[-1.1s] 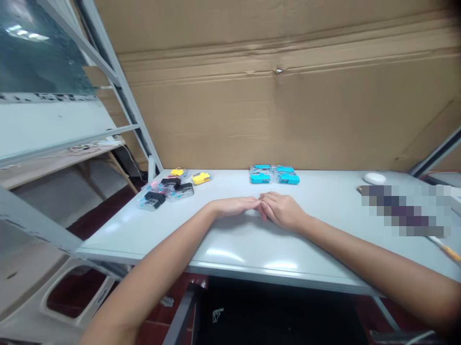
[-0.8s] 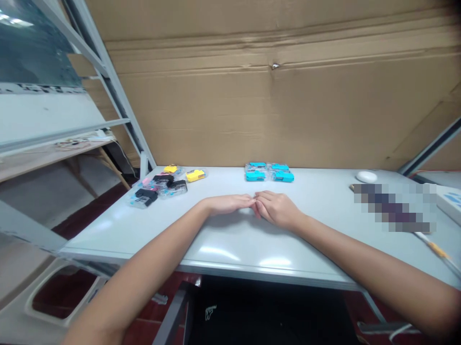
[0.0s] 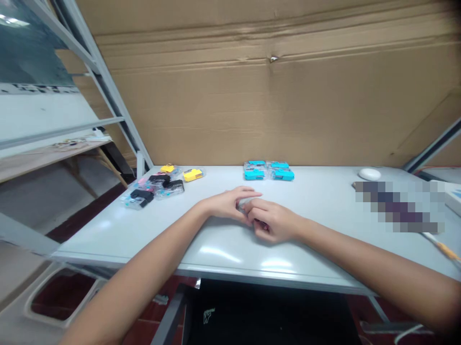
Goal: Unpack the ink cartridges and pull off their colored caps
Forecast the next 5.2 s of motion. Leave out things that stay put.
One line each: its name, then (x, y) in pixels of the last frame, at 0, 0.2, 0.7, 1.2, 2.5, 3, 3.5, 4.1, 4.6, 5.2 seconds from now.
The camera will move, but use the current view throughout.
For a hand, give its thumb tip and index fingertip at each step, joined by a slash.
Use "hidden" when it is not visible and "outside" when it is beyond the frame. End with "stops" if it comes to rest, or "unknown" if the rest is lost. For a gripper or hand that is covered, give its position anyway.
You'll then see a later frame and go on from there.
clear ink cartridge with pink end: (245, 206) (245, 205) (242, 200) (245, 192) (246, 200) (247, 193) (253, 199) (248, 205) (247, 202) (245, 203)
pink cartridge cap: hidden (258, 221) (250, 199) (258, 194) (258, 196) (260, 192) (262, 191) (266, 192) (267, 190) (263, 192)
left hand: (251, 225)/(262, 198) (253, 225)/(259, 209) (250, 212)/(244, 201) (256, 207)/(253, 173) (252, 192)/(253, 200) (247, 187)/(245, 192) (255, 186)/(255, 185) (249, 194)/(249, 190) (257, 207)/(258, 195) (259, 194)/(254, 203)
right hand: (259, 226)/(251, 228) (256, 222)/(247, 221) (249, 207)/(245, 203) (255, 197)/(251, 187) (258, 196)/(257, 199) (261, 187)/(261, 195) (264, 191)/(272, 199) (265, 191)/(274, 196) (266, 187)/(268, 195) (262, 187)/(261, 189)

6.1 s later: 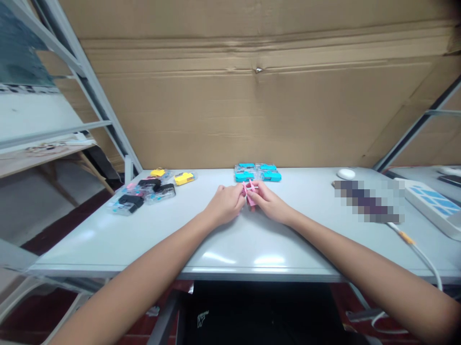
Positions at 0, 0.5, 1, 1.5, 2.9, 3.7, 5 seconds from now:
pink cartridge cap: (250, 194) (262, 182) (265, 182) (263, 182) (259, 177) (248, 185) (255, 186)
left hand: (242, 196)/(243, 201) (251, 197)/(249, 205) (263, 201)/(254, 207) (251, 206)/(251, 194) (258, 169)/(260, 167) (255, 183)/(253, 177) (254, 191)/(260, 172)
right hand: (250, 191)/(247, 192) (261, 182)/(263, 187) (263, 181)/(265, 186) (261, 184)/(264, 186) (253, 175)/(250, 176) (246, 195)/(246, 184) (254, 192)/(260, 191)

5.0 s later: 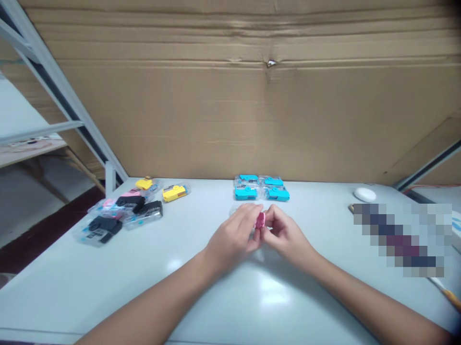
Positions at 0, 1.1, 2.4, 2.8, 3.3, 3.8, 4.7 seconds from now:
clear ink cartridge with pink end: (236, 210) (236, 210) (241, 218) (243, 215) (243, 211) (250, 191) (248, 185)
pink cartridge cap: (260, 221) (225, 203) (211, 215) stops
ink cartridge with blue cap: (246, 193) (246, 193) (245, 193) (259, 194) (272, 205) (276, 203) (276, 201)
ink cartridge with blue cap: (247, 179) (247, 179) (246, 179) (261, 182) (274, 190) (278, 189) (276, 186)
ink cartridge with blue cap: (272, 182) (272, 182) (277, 182) (291, 186) (306, 197) (310, 197) (307, 192)
ink cartridge with blue cap: (277, 194) (277, 194) hidden (299, 195) (320, 209) (326, 215) (318, 209)
left hand: (259, 230)/(270, 209) (233, 202)/(228, 189) (252, 236)/(251, 214) (247, 230)/(248, 211) (246, 220)/(248, 210) (253, 194)/(253, 192) (246, 186)/(247, 185)
right hand: (260, 229)/(268, 229) (263, 222)/(261, 225) (248, 191)/(247, 177) (262, 194)/(260, 183) (275, 207)/(275, 193) (277, 207)/(278, 193) unknown

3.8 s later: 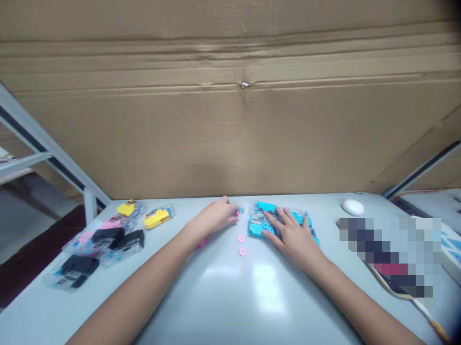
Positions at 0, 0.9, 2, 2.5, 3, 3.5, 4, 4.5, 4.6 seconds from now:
clear ink cartridge with pink end: (236, 213) (235, 205) stops
pink cartridge cap: (203, 242) (203, 242) (203, 242) (203, 242) (203, 234) (211, 213) stops
ink cartridge with blue cap: (262, 227) (261, 225) (261, 225) (261, 225) (262, 229) (259, 234) (236, 258) (212, 262) (214, 250)
ink cartridge with blue cap: (313, 238) (303, 231) stops
left hand: (239, 218)/(239, 214) (231, 210)/(233, 207) (233, 207)/(231, 199) (230, 215)/(231, 205) (199, 238)/(207, 232) (208, 215)/(213, 211) (230, 266)/(229, 235) (205, 250)/(213, 236) (202, 244)/(206, 232)

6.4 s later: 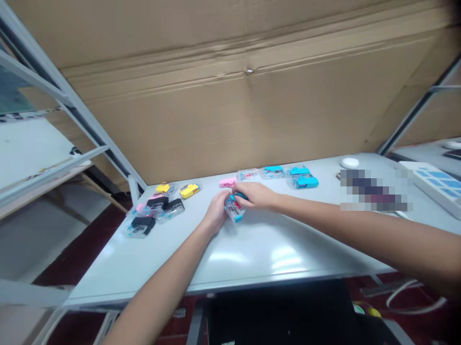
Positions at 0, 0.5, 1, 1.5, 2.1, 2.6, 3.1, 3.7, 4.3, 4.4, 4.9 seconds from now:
ink cartridge with blue cap: (234, 207) (223, 201) (212, 197) (219, 198) (222, 199) (226, 199) (231, 204) (232, 201) (240, 209) stops
left hand: (231, 190)/(234, 191) (219, 184)/(223, 186) (209, 181)/(214, 184) (216, 181)/(220, 184) (219, 184)/(222, 186) (222, 185)/(224, 188) (230, 189)/(232, 190) (229, 186)/(232, 187) (237, 193)/(244, 196) stops
right hand: (236, 199)/(234, 197) (220, 194)/(222, 187) (210, 193)/(210, 185) (216, 193)/(216, 185) (220, 195)/(221, 187) (230, 198)/(227, 188) (234, 201)/(232, 193) (235, 199)/(230, 191) (245, 207)/(241, 197) (245, 207)/(241, 197) (245, 201)/(245, 199)

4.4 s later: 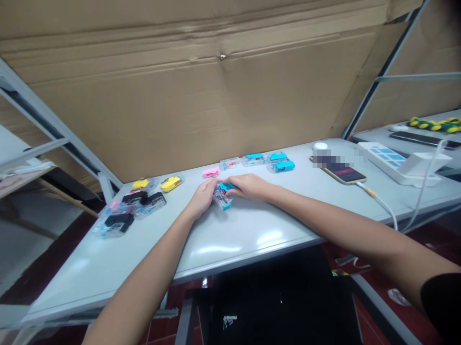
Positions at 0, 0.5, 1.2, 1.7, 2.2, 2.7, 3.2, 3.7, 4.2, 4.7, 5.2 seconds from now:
right hand: (228, 193)/(224, 185) (228, 187)/(228, 186) (229, 185)/(226, 186) (230, 181)/(225, 182) (242, 174)/(245, 177) (240, 172)/(238, 176) (231, 179)/(231, 184) (233, 188)/(231, 188) (231, 191)/(238, 189) (230, 190)/(227, 186) (230, 185)/(222, 185)

